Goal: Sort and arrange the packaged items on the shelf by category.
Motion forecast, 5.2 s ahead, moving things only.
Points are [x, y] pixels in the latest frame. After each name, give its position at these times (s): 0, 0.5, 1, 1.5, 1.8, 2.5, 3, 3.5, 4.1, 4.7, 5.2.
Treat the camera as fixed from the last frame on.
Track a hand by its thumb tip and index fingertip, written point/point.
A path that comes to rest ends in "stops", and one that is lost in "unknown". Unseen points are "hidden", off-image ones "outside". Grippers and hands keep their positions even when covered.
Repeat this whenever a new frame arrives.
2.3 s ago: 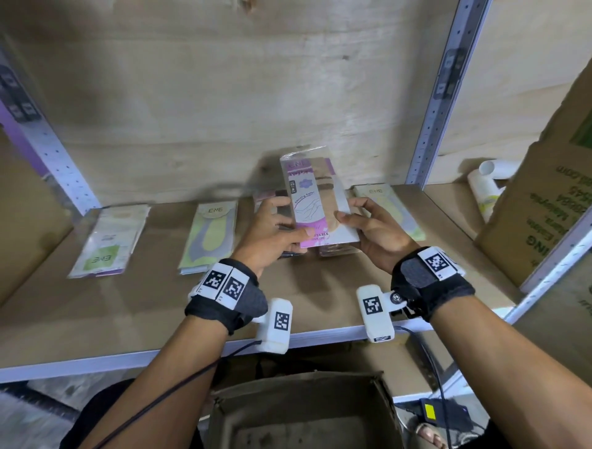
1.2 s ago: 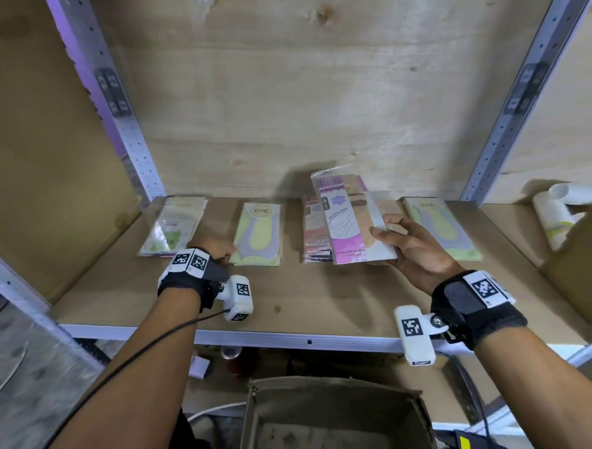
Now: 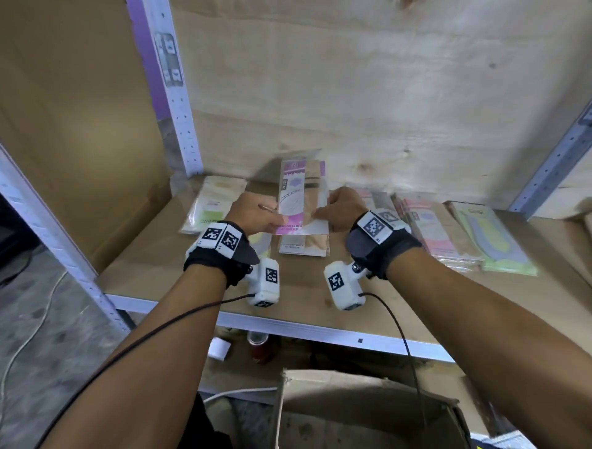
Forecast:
pink and white stocking packet: [302, 196] [306, 219] stops
green packet with grey sock picture: [260, 243] [260, 243] [260, 243] [247, 225] [243, 226] [368, 191] [498, 207] [500, 228] [507, 238] [509, 239] [498, 238]
left hand: [286, 224]/[283, 214] [294, 236]/[287, 229] [296, 238]/[285, 233] [224, 222]/[214, 223] [232, 227]/[223, 235] [349, 202]/[350, 199] [481, 217]/[467, 211] [482, 223]/[470, 214] [480, 230]/[487, 226] [484, 233]/[485, 228] [391, 165]/[384, 169]
right hand: [311, 215]/[324, 213] [317, 229]/[331, 214] [320, 234]/[326, 224] [263, 223]/[267, 205] [255, 230]/[259, 212] [378, 213]/[386, 195] [513, 237]/[514, 218] [514, 245]/[520, 231] [515, 259]/[518, 251] [515, 254]/[517, 241] [473, 214]/[472, 214]

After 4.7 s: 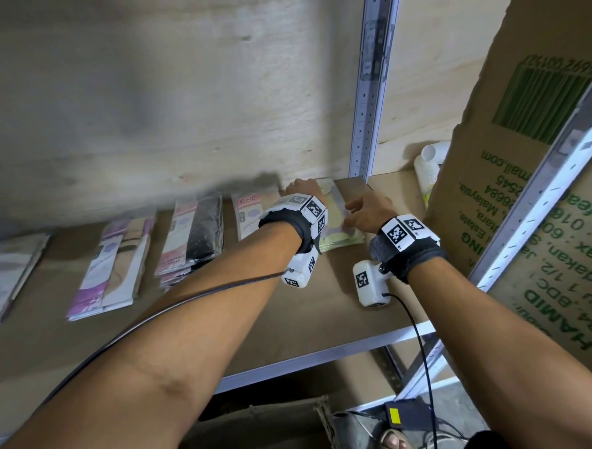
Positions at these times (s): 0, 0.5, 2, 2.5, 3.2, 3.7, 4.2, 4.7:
green packet with grey sock picture: [334, 213] [303, 226] stops
green packet with beige sock picture: [17, 268] [17, 268] [18, 286] [18, 239] [93, 240] [137, 279] [138, 267] [251, 170]
left hand: [314, 213]/[310, 209] [142, 184]/[139, 190] outside outside [22, 246]/[39, 243] [38, 225]/[54, 240] [49, 210]/[79, 225] [243, 196]/[244, 186]
right hand: [343, 227]/[347, 211] [261, 208]/[258, 209] [16, 302]/[24, 298] [6, 235]/[4, 237] [72, 264]/[93, 262] [131, 278]/[126, 275] [161, 270]/[161, 271] [276, 194]/[277, 197]

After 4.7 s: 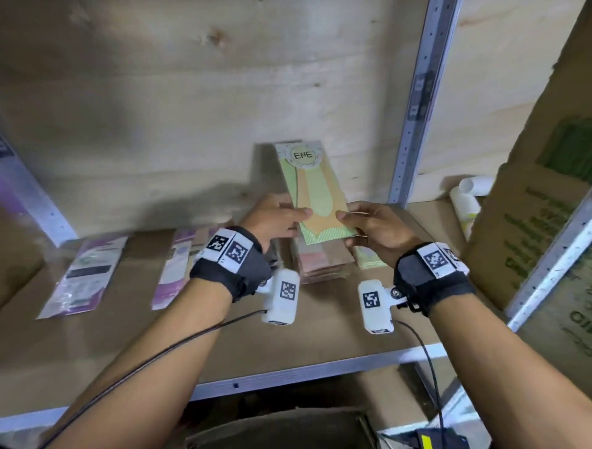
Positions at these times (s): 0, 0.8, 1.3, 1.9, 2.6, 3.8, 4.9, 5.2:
green packet with beige sock picture: [314, 192] [375, 228] [373, 232] [367, 233] stops
purple and white EVE stocking packet: [85, 276] [85, 276] [85, 276] [85, 276] [94, 276] [131, 261] [179, 287] [173, 269]
left hand: [311, 213]/[311, 205] [374, 239]/[352, 227] [363, 238]/[350, 227] [316, 187]/[301, 196] [43, 289]/[37, 301] [76, 253]/[93, 251] [75, 249]/[62, 284] [45, 252]/[96, 267]
right hand: [338, 213]/[336, 216] [391, 243]/[401, 238] [398, 246]/[400, 242] [379, 228]/[375, 226] [123, 274]/[117, 275] [97, 265]/[113, 256] [185, 283]/[183, 270] [179, 271]/[180, 259]

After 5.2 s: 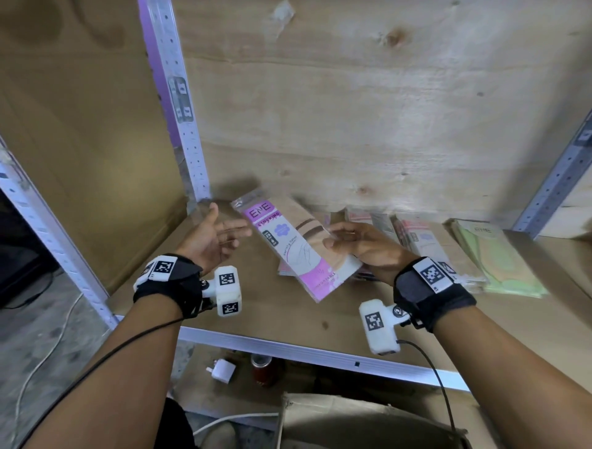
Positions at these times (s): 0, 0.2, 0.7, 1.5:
purple and white EVE stocking packet: [296, 243] [299, 226] [302, 219] [305, 238]
left hand: [217, 204]/[246, 225] [265, 217]/[273, 238] [287, 250]/[284, 245] [291, 262]/[287, 252]
right hand: [326, 245]/[323, 235] [315, 238]/[323, 228] [312, 239]/[320, 233] [324, 247]/[328, 244]

